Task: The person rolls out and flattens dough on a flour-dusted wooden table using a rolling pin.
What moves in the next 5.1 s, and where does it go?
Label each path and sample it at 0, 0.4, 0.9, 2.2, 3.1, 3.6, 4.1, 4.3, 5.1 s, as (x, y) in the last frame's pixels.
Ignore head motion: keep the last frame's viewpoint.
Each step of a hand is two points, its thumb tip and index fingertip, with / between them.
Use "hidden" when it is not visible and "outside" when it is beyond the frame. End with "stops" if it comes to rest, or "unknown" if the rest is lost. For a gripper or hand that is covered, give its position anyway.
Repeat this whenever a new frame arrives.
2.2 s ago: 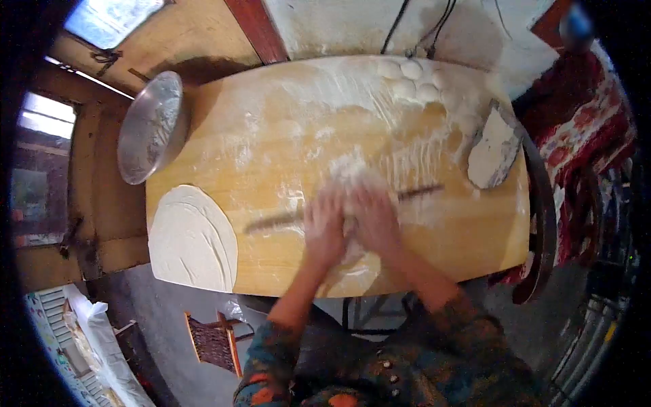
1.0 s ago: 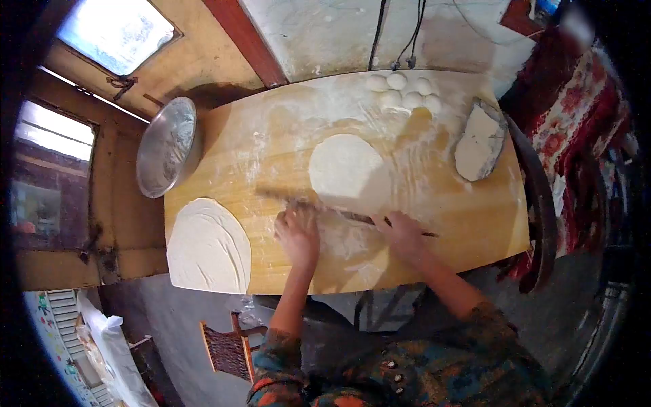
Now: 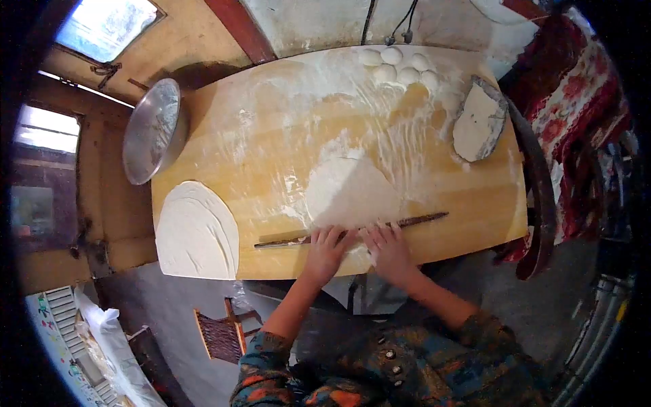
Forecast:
thin dark wooden rolling pin: (352, 232) (345, 193) (347, 185) (327, 173) (328, 239) (305, 199) (286, 126) (292, 138) (297, 189)
single round dough sheet: (351, 197) (347, 179) (347, 172) (341, 152) (319, 211) (308, 191) (293, 123) (299, 134) (312, 168)
left hand: (344, 250)/(354, 229) (346, 224)/(338, 194) (341, 202)/(329, 169) (325, 176)/(321, 175) (317, 250)/(321, 230) (310, 208)/(286, 181) (257, 124)/(242, 114) (267, 159)/(253, 143) (289, 201)/(275, 201)
right hand: (371, 252)/(364, 231) (363, 219)/(363, 192) (363, 195)/(357, 176) (358, 208)/(358, 186) (338, 240)/(335, 214) (320, 198)/(314, 167) (338, 104)/(332, 86) (356, 126)/(350, 110) (340, 229)/(332, 211)

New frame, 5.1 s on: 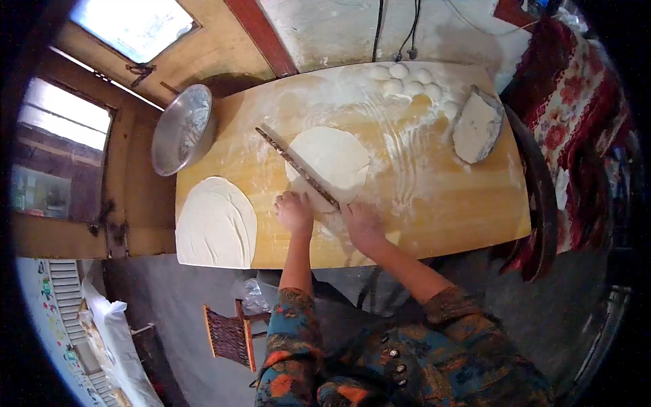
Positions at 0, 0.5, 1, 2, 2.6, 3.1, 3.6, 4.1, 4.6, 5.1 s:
thin dark wooden rolling pin: (313, 183) (320, 185) (350, 237) (339, 174) (347, 189) (332, 187) (351, 196) (374, 224) (362, 157) (355, 133)
single round dough sheet: (328, 168) (328, 165) (346, 208) (341, 169) (344, 161) (346, 170) (352, 167) (374, 193) (367, 151) (355, 131)
left hand: (306, 196)/(293, 196) (304, 187)/(313, 175) (339, 249)/(347, 232) (325, 162)/(315, 137) (308, 213)/(298, 194) (324, 203)/(311, 200) (328, 202)/(338, 188) (361, 237)/(363, 214) (357, 150)/(340, 128) (325, 112)/(313, 95)
right hand: (350, 220)/(344, 204) (333, 201)/(330, 188) (369, 255)/(366, 232) (359, 156)/(357, 135) (397, 193)/(390, 175) (366, 220)/(361, 204) (366, 209)/(361, 197) (384, 238)/(386, 211) (371, 146)/(375, 120) (375, 110)/(375, 93)

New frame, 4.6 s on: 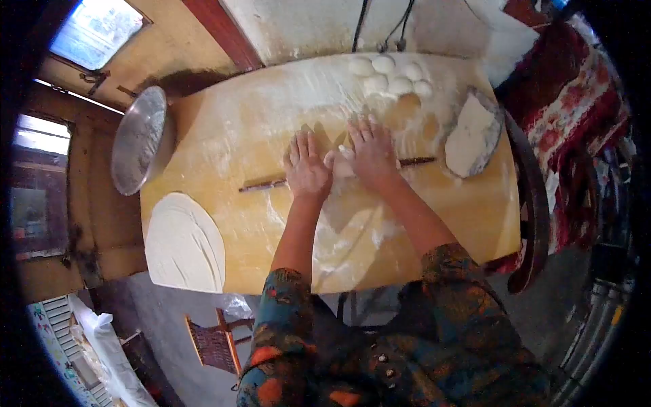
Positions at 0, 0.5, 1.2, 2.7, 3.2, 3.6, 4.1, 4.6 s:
thin dark wooden rolling pin: (338, 173) (330, 143) (346, 248) (344, 260) (335, 179) (332, 180) (331, 173) (322, 226)
single round dough sheet: (344, 166) (330, 141) (343, 180) (347, 222) (337, 176) (332, 174) (332, 156) (339, 187)
left hand: (332, 164)/(312, 137) (294, 117)/(279, 97) (290, 254)/(273, 237) (327, 271)/(334, 252) (321, 175)/(306, 148) (305, 182)/(292, 154) (278, 195)/(269, 174) (285, 227)/(268, 219)
right hand: (349, 158)/(354, 127) (354, 114)/(355, 93) (394, 254)/(383, 237) (350, 276)/(351, 249) (352, 159)/(358, 130) (361, 169)/(360, 145) (389, 176)/(391, 155) (370, 251)/(362, 236)

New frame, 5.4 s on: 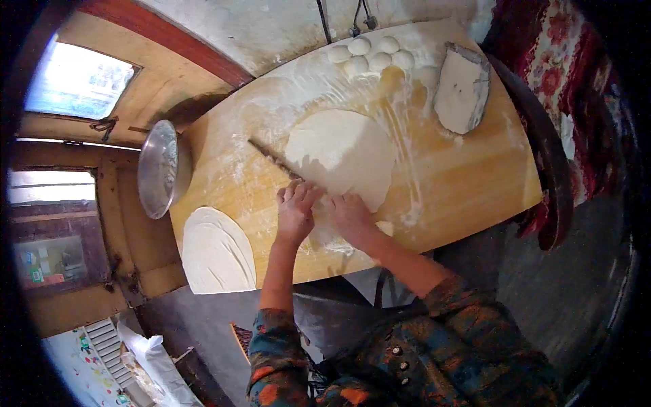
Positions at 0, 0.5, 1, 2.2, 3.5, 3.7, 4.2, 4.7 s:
thin dark wooden rolling pin: (317, 195) (355, 232) (331, 161) (348, 232) (331, 157) (349, 208) (328, 178) (318, 157)
single round dough sheet: (340, 165) (347, 194) (335, 156) (333, 165) (336, 139) (349, 187) (333, 172) (322, 157)
left hand: (309, 201)/(318, 189) (342, 247)/(347, 227) (320, 153)/(300, 133) (307, 245)/(288, 230) (323, 146)/(322, 140) (337, 221)/(337, 207) (313, 177)/(290, 157) (279, 147)/(260, 132)
right hand: (336, 216)/(331, 203) (365, 239)/(362, 215) (353, 140)/(348, 112) (408, 230)/(398, 213) (360, 174)/(355, 158) (386, 211)/(377, 199) (349, 160)/(347, 129) (354, 117)/(349, 100)

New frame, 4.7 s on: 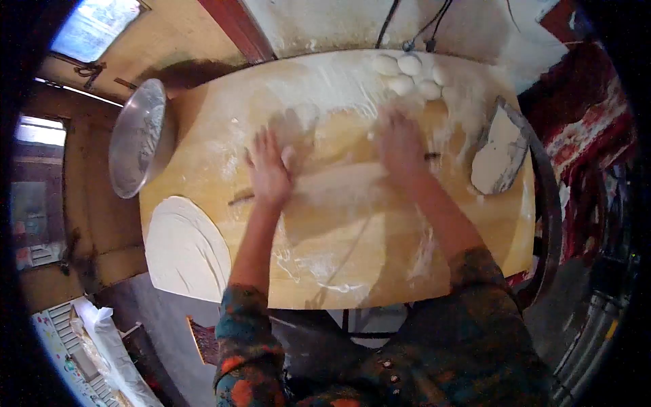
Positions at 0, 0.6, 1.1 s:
thin dark wooden rolling pin: (334, 178) (342, 232) (327, 201)
left hand: (290, 154)/(273, 130) (290, 253)/(277, 234) (304, 213)/(292, 214)
right hand: (386, 143)/(386, 122) (414, 231)/(415, 213) (368, 253)/(365, 233)

